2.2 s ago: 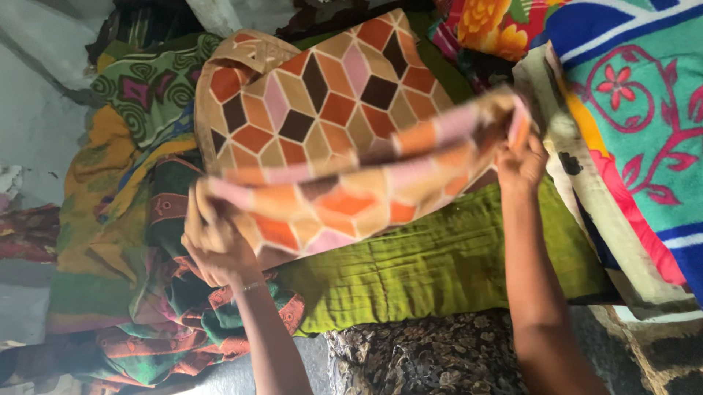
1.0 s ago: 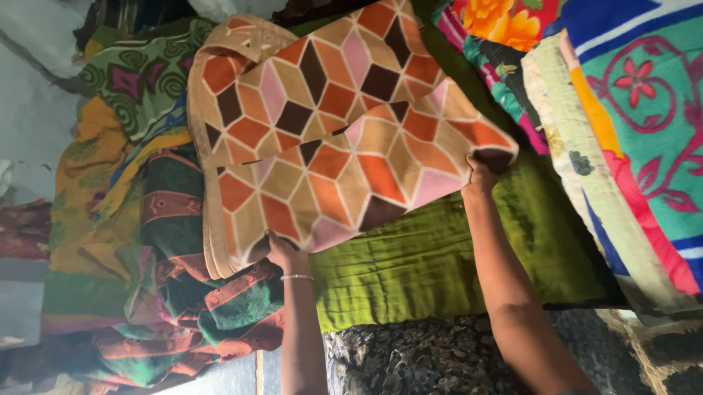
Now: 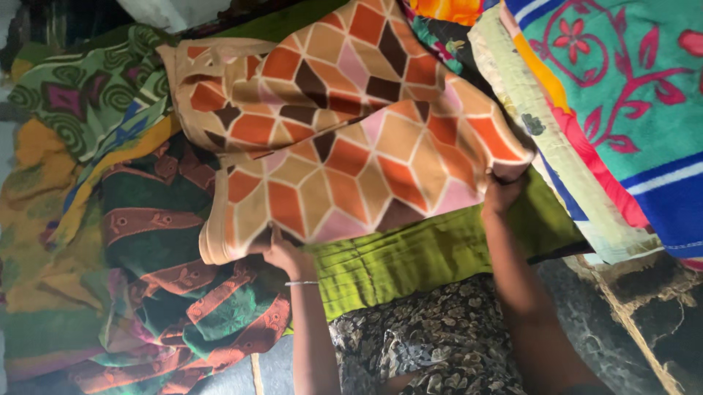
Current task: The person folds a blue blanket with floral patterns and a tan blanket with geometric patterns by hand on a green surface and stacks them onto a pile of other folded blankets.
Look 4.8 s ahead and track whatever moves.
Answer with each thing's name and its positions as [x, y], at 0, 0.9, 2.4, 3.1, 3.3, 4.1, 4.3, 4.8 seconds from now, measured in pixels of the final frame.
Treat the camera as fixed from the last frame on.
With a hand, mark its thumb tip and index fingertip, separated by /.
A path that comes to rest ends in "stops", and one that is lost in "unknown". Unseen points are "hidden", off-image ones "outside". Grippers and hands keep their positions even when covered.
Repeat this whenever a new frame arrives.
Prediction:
left hand: [273, 223]/[268, 221] [279, 226]/[236, 228] [385, 176]/[373, 157] [380, 187]/[368, 167] [342, 191]/[330, 172] [301, 193]/[286, 178] stops
right hand: [488, 163]/[525, 157] [420, 157]/[440, 131] [448, 144]/[455, 127] [452, 168]/[457, 152] [452, 170]/[458, 153] [410, 152]/[420, 131] [408, 145]/[416, 123] [450, 123]/[459, 105]

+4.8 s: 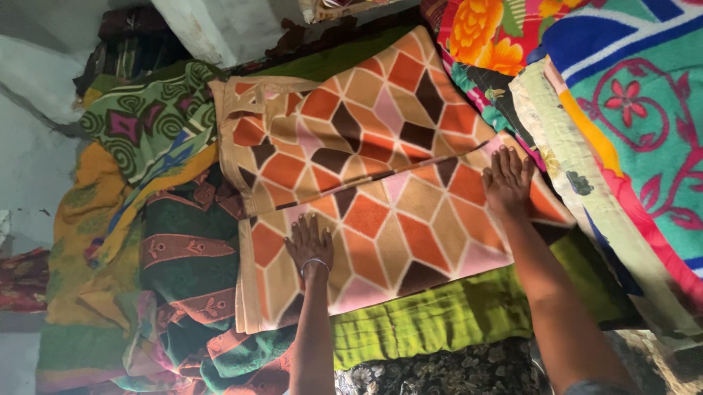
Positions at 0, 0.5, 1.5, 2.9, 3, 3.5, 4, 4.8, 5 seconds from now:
left hand: [325, 232]/[312, 216] [323, 229]/[309, 213] [325, 230]/[311, 214] [325, 230]/[311, 214] [326, 230]/[312, 214] [326, 230]/[311, 214] [335, 232]/[318, 217] [327, 234]/[314, 216] [294, 244]/[280, 229]
right hand: [485, 170]/[495, 153] [448, 218]/[458, 197] [508, 220]/[516, 203] [426, 191]/[438, 166] [441, 187]/[452, 166] [408, 228]/[419, 205] stops

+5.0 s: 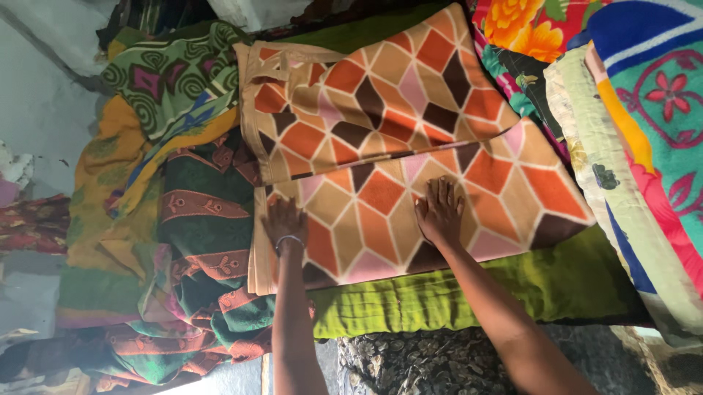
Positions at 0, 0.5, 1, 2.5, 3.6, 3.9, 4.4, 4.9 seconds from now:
tan geometric-patterned blanket: [398, 156] [398, 156] [403, 161] [393, 197] [403, 155] [405, 152] [417, 191] [418, 218]
left hand: [304, 212]/[291, 197] [323, 225]/[317, 217] [317, 277]/[296, 279] [225, 214]/[207, 208] [295, 236]/[294, 229] [299, 238]/[292, 235] [278, 269]/[271, 265] [252, 293]/[235, 284]
right hand: [421, 202]/[431, 181] [419, 201]/[429, 182] [461, 205]/[464, 197] [512, 154]/[515, 129] [493, 189]/[496, 182] [494, 207]/[496, 203] [545, 246]/[553, 235] [566, 264]/[604, 237]

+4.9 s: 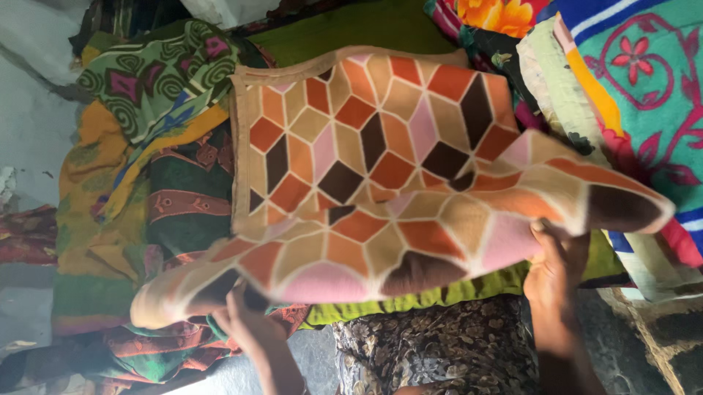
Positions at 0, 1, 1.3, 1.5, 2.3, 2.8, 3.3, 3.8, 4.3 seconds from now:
tan geometric-patterned blanket: [390, 197] [376, 142] [379, 145] [377, 146] [377, 146] [376, 144] [369, 149] [368, 152] [364, 153]
left hand: [238, 286]/[222, 280] [300, 155]/[283, 149] [371, 169]/[361, 151] [374, 177]/[363, 162] [373, 175]/[364, 163] [364, 170]/[353, 152] [366, 173]/[358, 160] stops
right hand: [538, 229]/[571, 200] [431, 123]/[452, 106] [382, 167]/[383, 150] [379, 176]/[380, 161] [423, 135]/[429, 110] [416, 116]/[422, 103] [481, 120]/[486, 109] [539, 122]/[531, 118] [520, 120]/[519, 140]

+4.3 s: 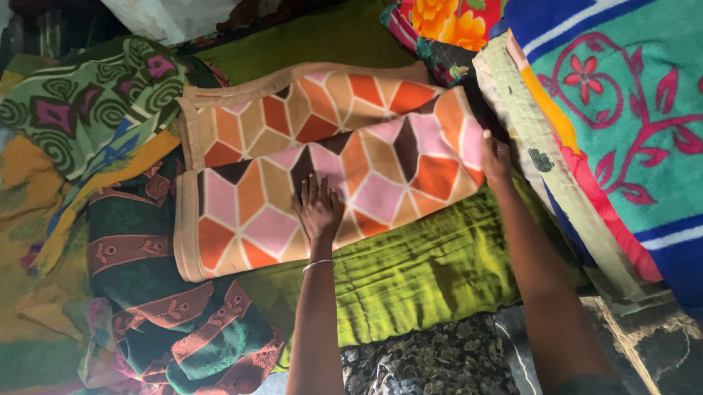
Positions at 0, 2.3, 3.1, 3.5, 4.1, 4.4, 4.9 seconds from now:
tan geometric-patterned blanket: [330, 168] [340, 162] [340, 162] [335, 163] [337, 192] [314, 174] [187, 75]
left hand: [332, 192]/[325, 177] [251, 238]/[234, 229] [244, 243]/[227, 236] [254, 241]/[233, 270] [192, 263]/[195, 249] [143, 219]/[154, 204] outside
right hand: [484, 132]/[482, 151] [420, 185]/[418, 173] [410, 189]/[436, 166] [415, 194]/[453, 209] [443, 184]/[443, 179] [424, 111]/[419, 103] outside

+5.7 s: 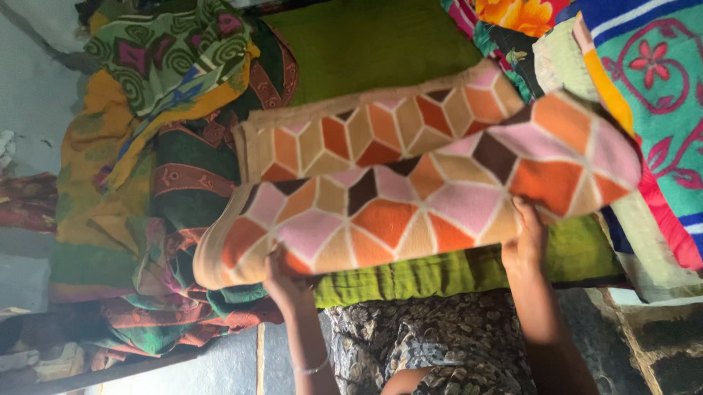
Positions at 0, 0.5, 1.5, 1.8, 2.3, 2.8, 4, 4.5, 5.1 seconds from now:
tan geometric-patterned blanket: [404, 181] [391, 175] [381, 137] stops
left hand: [272, 250]/[280, 238] [247, 214]/[251, 208] [325, 151]/[308, 134] [324, 152]/[310, 136] [322, 152]/[310, 139] [321, 153]/[309, 138] [374, 154]/[367, 133] [372, 146]/[363, 129] [277, 162]/[264, 151]
right hand: [520, 200]/[521, 195] [509, 181]/[511, 175] [397, 137]/[403, 126] [332, 160]/[334, 137] [451, 97]/[469, 74] [470, 103]/[489, 81] [393, 149]/[402, 128] stops

